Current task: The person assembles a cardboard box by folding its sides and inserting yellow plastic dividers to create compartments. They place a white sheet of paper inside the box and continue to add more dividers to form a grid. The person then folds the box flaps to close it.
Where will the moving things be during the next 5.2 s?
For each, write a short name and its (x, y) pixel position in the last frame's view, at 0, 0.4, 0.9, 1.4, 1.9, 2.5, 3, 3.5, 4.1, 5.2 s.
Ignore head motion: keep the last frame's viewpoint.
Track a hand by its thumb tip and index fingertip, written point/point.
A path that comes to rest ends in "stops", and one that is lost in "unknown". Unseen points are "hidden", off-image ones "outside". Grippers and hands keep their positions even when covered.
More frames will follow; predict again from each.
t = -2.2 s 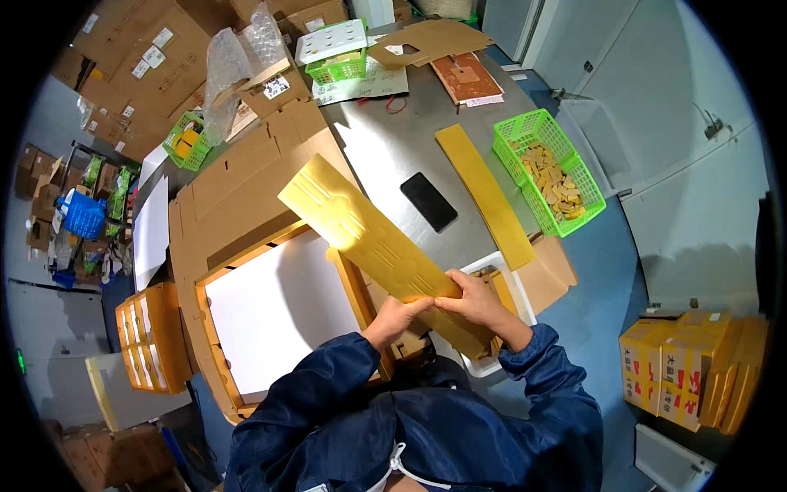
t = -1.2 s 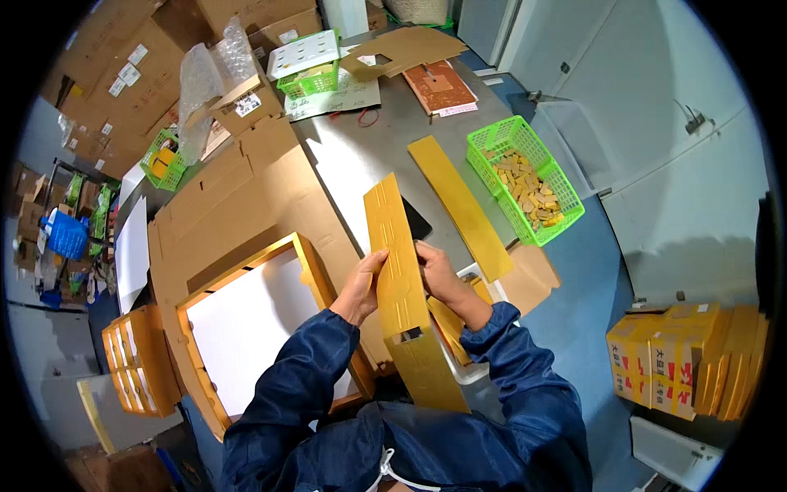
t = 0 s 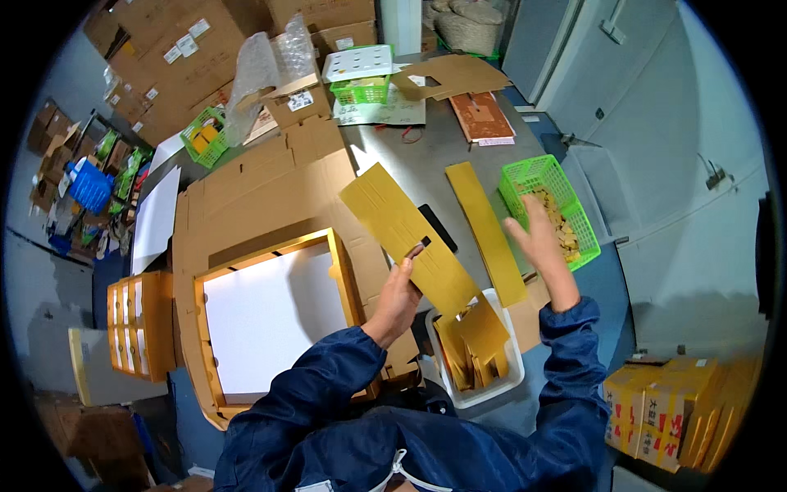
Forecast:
long yellow divider strip with two slots: (428, 261) (375, 289) (288, 338) (232, 364) (213, 363) (220, 356) (237, 356) (239, 354) (259, 331) (263, 317)
left hand: (406, 258)/(423, 248) (357, 306)/(364, 289) (271, 343)/(277, 327) (224, 357)/(235, 338) (196, 347)/(202, 335) (174, 343)/(181, 329) (214, 375)/(208, 362) (213, 376)/(215, 368) (226, 346)/(218, 332) (231, 348)/(226, 341)
right hand: (510, 223)/(526, 194) (380, 311)/(377, 251) (311, 336)/(299, 325) (279, 377)/(273, 345) (263, 397)/(259, 350) (294, 370)/(301, 358) (303, 358)/(289, 325) (320, 340)/(331, 329) (231, 340)/(232, 335) (233, 334)/(233, 332)

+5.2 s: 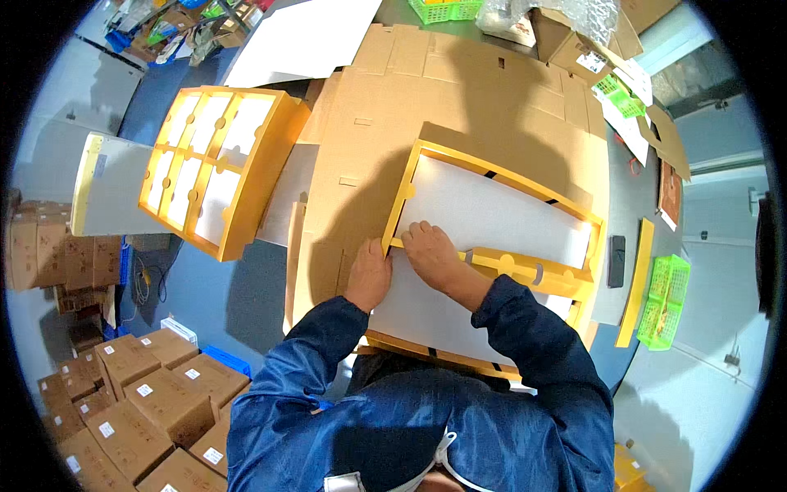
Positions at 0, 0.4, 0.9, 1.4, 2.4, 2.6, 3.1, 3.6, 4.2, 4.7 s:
long yellow divider strip with two slots: (502, 264) (484, 253) (470, 238) (461, 242) (447, 251) (453, 250) (472, 218) stops
left hand: (387, 258)/(381, 246) (377, 248)/(369, 225) (536, 281)/(554, 253) (531, 278)/(545, 259) (545, 289)/(543, 288) (550, 288)/(545, 286) (595, 291)/(608, 278) (595, 297)/(603, 278) (586, 277)/(591, 258) (585, 282)/(598, 266)
right hand: (410, 247)/(410, 244) (451, 267)/(451, 245) (545, 282)/(544, 270) (544, 289)/(537, 275) (549, 311)/(553, 306) (556, 307)/(558, 301) (591, 393)/(592, 389) (525, 395)/(522, 393) (518, 360)/(515, 358) (512, 338)/(511, 336)

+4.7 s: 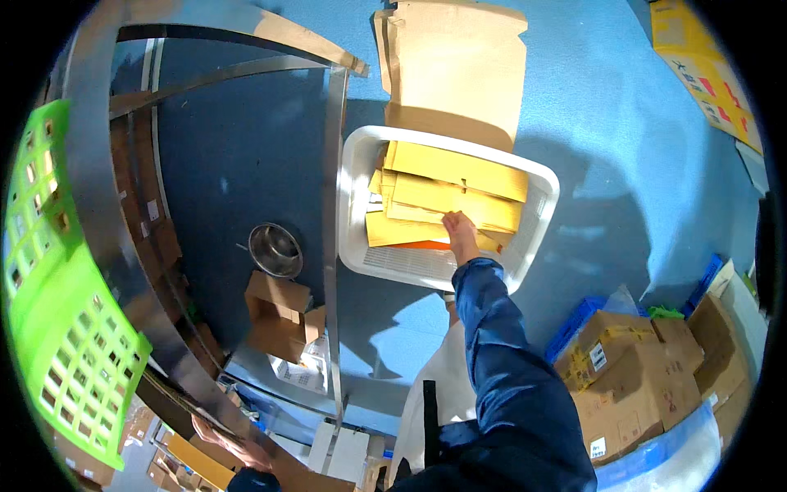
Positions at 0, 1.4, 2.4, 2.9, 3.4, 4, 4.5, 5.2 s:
yellow cardboard box tray with white bottom: (197, 458) (197, 458) outside (260, 486) stops
short yellow divider strip: hidden (412, 415) (200, 410) outside outside outside outside outside
left hand: (226, 419)/(197, 414) (236, 414)/(218, 400) outside outside outside outside outside outside
right hand: (454, 210)/(452, 210) (439, 449)/(438, 428) (236, 422)/(190, 404) outside outside outside outside outside

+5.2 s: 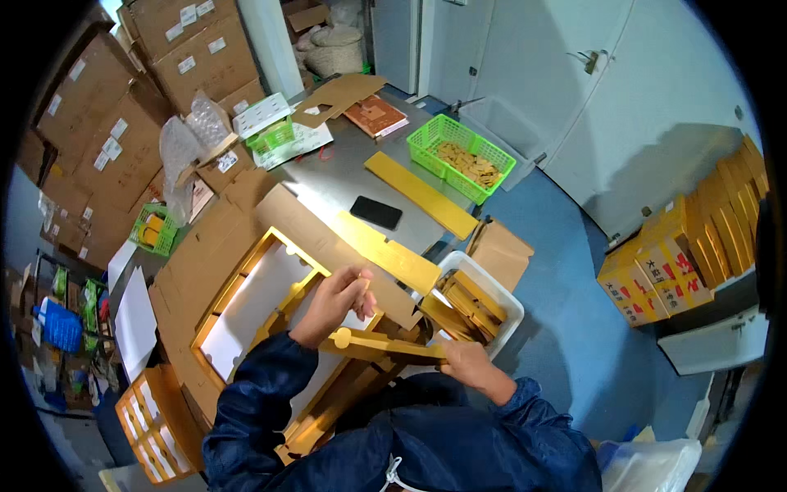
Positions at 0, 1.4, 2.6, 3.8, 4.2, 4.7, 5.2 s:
yellow cardboard box tray with white bottom: (273, 317) (273, 317) (288, 337) (289, 339) (289, 339) (276, 335) (273, 329)
long yellow divider strip with two slots: (277, 317) (277, 317) (277, 317) (271, 343) (266, 350) (243, 333) (243, 333)
short yellow divider strip: (389, 348) (327, 329) (246, 293) (267, 310) (271, 313) (248, 335) (248, 335)
left hand: (367, 276)/(374, 276) (301, 351)/(298, 347) (248, 298)/(241, 299) (303, 324)/(298, 316) (299, 318)/(297, 317) (316, 350)/(303, 344) (267, 403)/(258, 392)
right hand: (441, 366)/(447, 350) (320, 349)/(316, 339) (276, 285)/(280, 284) (320, 318)/(330, 317) (322, 323)/(332, 322) (336, 277)/(341, 270) (363, 365)/(373, 356)

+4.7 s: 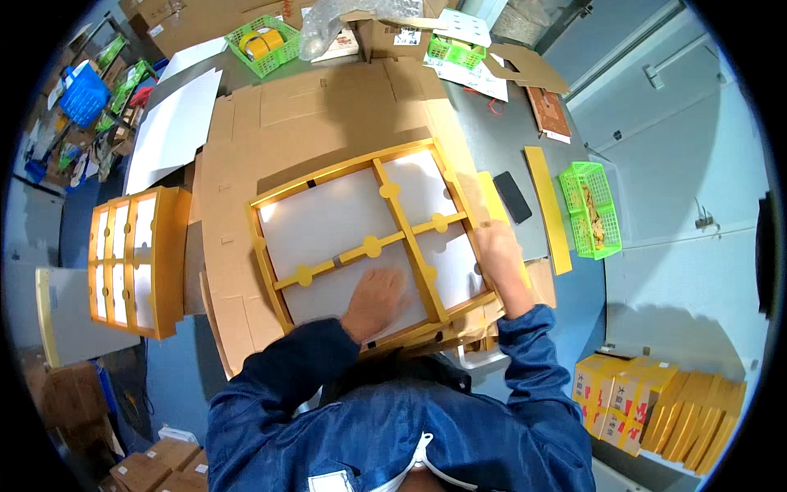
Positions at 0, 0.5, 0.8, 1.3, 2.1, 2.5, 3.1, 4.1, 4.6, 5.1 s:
yellow cardboard box tray with white bottom: (369, 246) (370, 238) (363, 227) (362, 218) (359, 217) (370, 246) stops
short yellow divider strip: (411, 242) (411, 242) (359, 273) (348, 261) (346, 258) (368, 303) stops
short yellow divider strip: (494, 209) (494, 209) (494, 209) (494, 209) (494, 209) (494, 209) (496, 236) (437, 250) (518, 257) (560, 289)
left hand: (411, 292)/(402, 278) (304, 307)/(301, 290) (313, 300)/(282, 286) (300, 277)/(293, 277) (302, 283)/(291, 278) (371, 261)/(360, 239) (347, 298)/(335, 275) (451, 278)/(455, 272) (463, 284)/(461, 287) (620, 228)/(621, 198)
right hand: (472, 237)/(477, 233) (432, 328)/(441, 323) (350, 284)/(342, 263) (314, 263)/(321, 254) (311, 258)/(319, 251) (420, 277)/(425, 271) (499, 272)/(516, 258) (497, 319)/(519, 279) (522, 325)/(550, 298) (545, 355)/(571, 340)

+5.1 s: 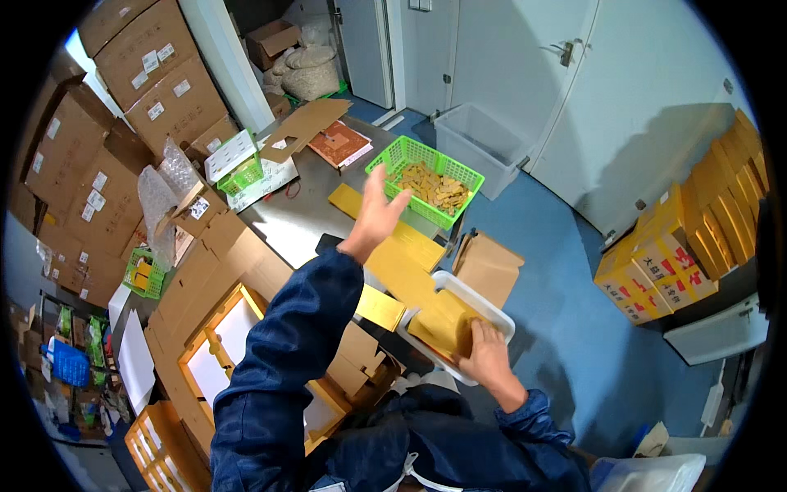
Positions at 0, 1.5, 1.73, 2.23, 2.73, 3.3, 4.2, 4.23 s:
yellow cardboard box tray with white bottom: (240, 363) (240, 363) (240, 363) (243, 388) (229, 406) (238, 398) (252, 386) (252, 386)
short yellow divider strip: (416, 292) (233, 392) (236, 396) (256, 395) (239, 419) (206, 377) (214, 379) (214, 377)
left hand: (397, 193)/(374, 170) (234, 375)/(241, 363) (227, 386)/(230, 373) (229, 416)/(206, 404) (283, 437)/(279, 437) (220, 411)/(207, 410) (239, 372)/(237, 367) (237, 370)/(236, 367)
right hand: (457, 356)/(475, 321) (333, 398)/(314, 354) (331, 394)/(313, 355) (337, 359)/(342, 347) (287, 421)/(261, 408) (220, 383)/(221, 379) (254, 365)/(254, 352) (253, 362)/(255, 350)

